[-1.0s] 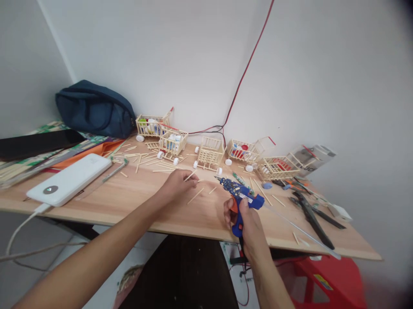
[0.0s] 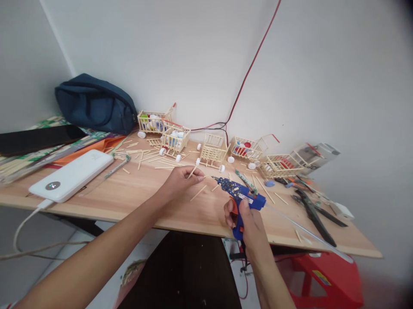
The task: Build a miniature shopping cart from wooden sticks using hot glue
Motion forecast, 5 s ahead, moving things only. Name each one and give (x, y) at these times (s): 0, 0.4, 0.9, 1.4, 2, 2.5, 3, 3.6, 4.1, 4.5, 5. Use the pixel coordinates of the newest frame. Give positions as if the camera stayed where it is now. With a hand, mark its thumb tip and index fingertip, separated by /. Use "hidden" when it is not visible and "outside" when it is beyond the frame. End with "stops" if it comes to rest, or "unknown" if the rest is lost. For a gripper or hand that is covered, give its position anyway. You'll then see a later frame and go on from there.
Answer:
blue hot glue gun: (241, 197) (239, 194) (240, 194) (240, 194) (239, 194) (238, 195) (242, 196) (267, 177) (284, 209) stops
short wooden stick: (203, 178) (205, 176) (205, 176) (204, 176) (204, 176) (204, 176) (202, 175) (200, 173) (199, 172) (205, 178) (211, 171)
left hand: (205, 177)/(202, 178) (206, 177)/(203, 178) (205, 177)/(203, 178) (206, 177)/(203, 177) (205, 177)/(202, 178) (205, 176)/(202, 178) (205, 176)/(202, 176) (203, 174)/(200, 174) (204, 173)/(200, 173) (210, 178)/(204, 180) (213, 174)/(211, 176)
right hand: (241, 198)/(229, 211) (240, 196)/(229, 211) (238, 197)/(230, 217) (237, 199)/(233, 223) (237, 198)/(233, 224) (237, 198)/(233, 225) (232, 207)/(230, 212) (255, 186)/(261, 183) (282, 214)/(286, 208) (285, 210)/(287, 203) (210, 178)/(211, 177)

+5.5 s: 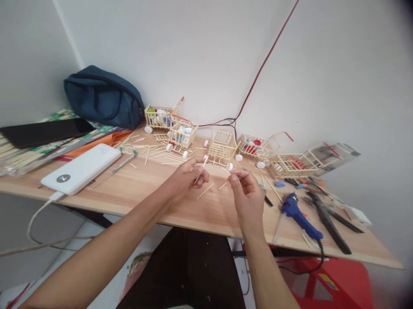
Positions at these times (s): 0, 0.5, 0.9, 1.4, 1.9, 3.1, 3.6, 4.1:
longer wooden stick: (202, 169) (205, 178) (204, 173) (206, 163) (205, 162) (215, 163) stops
short wooden stick: (228, 172) (220, 176) (220, 170) (226, 169) (224, 161) (228, 164) stops
left hand: (209, 167)/(210, 166) (208, 171)/(207, 177) (211, 170)/(207, 174) (215, 160)/(209, 159) (212, 159)/(208, 161) (215, 166)/(217, 162) (216, 167)/(220, 164) (217, 168)/(221, 165)
right hand: (231, 176)/(230, 176) (224, 176)/(222, 177) (227, 174)/(223, 175) (231, 173)/(228, 170) (229, 166)/(225, 163) (232, 168)/(230, 169) stops

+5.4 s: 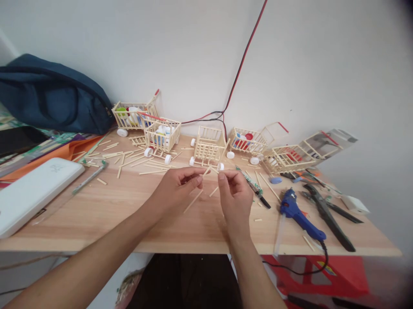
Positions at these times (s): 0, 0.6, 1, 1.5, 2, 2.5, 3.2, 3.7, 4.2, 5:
left hand: (203, 179)/(208, 172) (203, 179)/(207, 172) (202, 180)/(207, 172) (201, 180)/(207, 172) (200, 181)/(207, 173) (199, 181)/(206, 174) (199, 181)/(205, 173) (198, 184)/(206, 177) (198, 184)/(205, 176) (200, 182)/(203, 180)
right hand: (222, 174)/(220, 177) (221, 176)/(219, 179) (220, 175)/(219, 180) (220, 175)/(219, 179) (219, 176)/(217, 180) (218, 176)/(216, 180) (215, 177)/(215, 178) stops

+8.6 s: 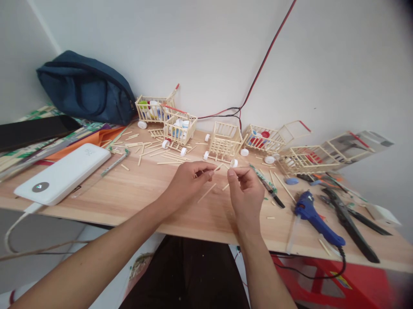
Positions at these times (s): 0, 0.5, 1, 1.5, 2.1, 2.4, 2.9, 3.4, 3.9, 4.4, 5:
left hand: (213, 173)/(220, 169) (214, 174)/(218, 168) (213, 173)/(220, 169) (209, 174)/(219, 171) (209, 173)/(217, 168) (210, 173)/(217, 168) (209, 174)/(218, 172) (210, 174)/(217, 176) (211, 174)/(217, 179) (210, 174)/(217, 178) (208, 177)/(206, 188)
right hand: (231, 171)/(230, 173) (231, 171)/(230, 174) (231, 171)/(230, 174) (229, 173)/(229, 177) (226, 172)/(227, 171) (227, 172)/(226, 172) (228, 173)/(226, 176) (227, 173)/(225, 178) (227, 174)/(226, 181) stops

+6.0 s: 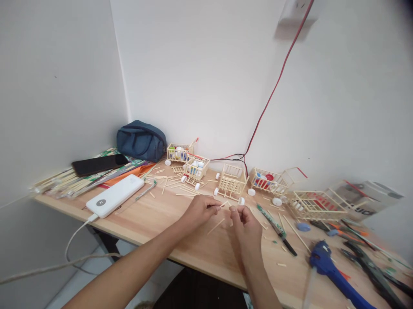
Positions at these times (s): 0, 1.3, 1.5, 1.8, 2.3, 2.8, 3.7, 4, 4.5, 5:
left hand: (220, 209)/(223, 216) (220, 210)/(225, 213) (220, 209)/(224, 215) (220, 209)/(223, 217) (221, 209)/(227, 213) (221, 209)/(226, 213) (220, 207)/(225, 205) stops
right hand: (233, 208)/(232, 218) (232, 208)/(232, 216) (231, 208)/(232, 216) (232, 208)/(232, 216) (234, 208)/(233, 216) (235, 207)/(233, 216) (234, 208)/(231, 209) stops

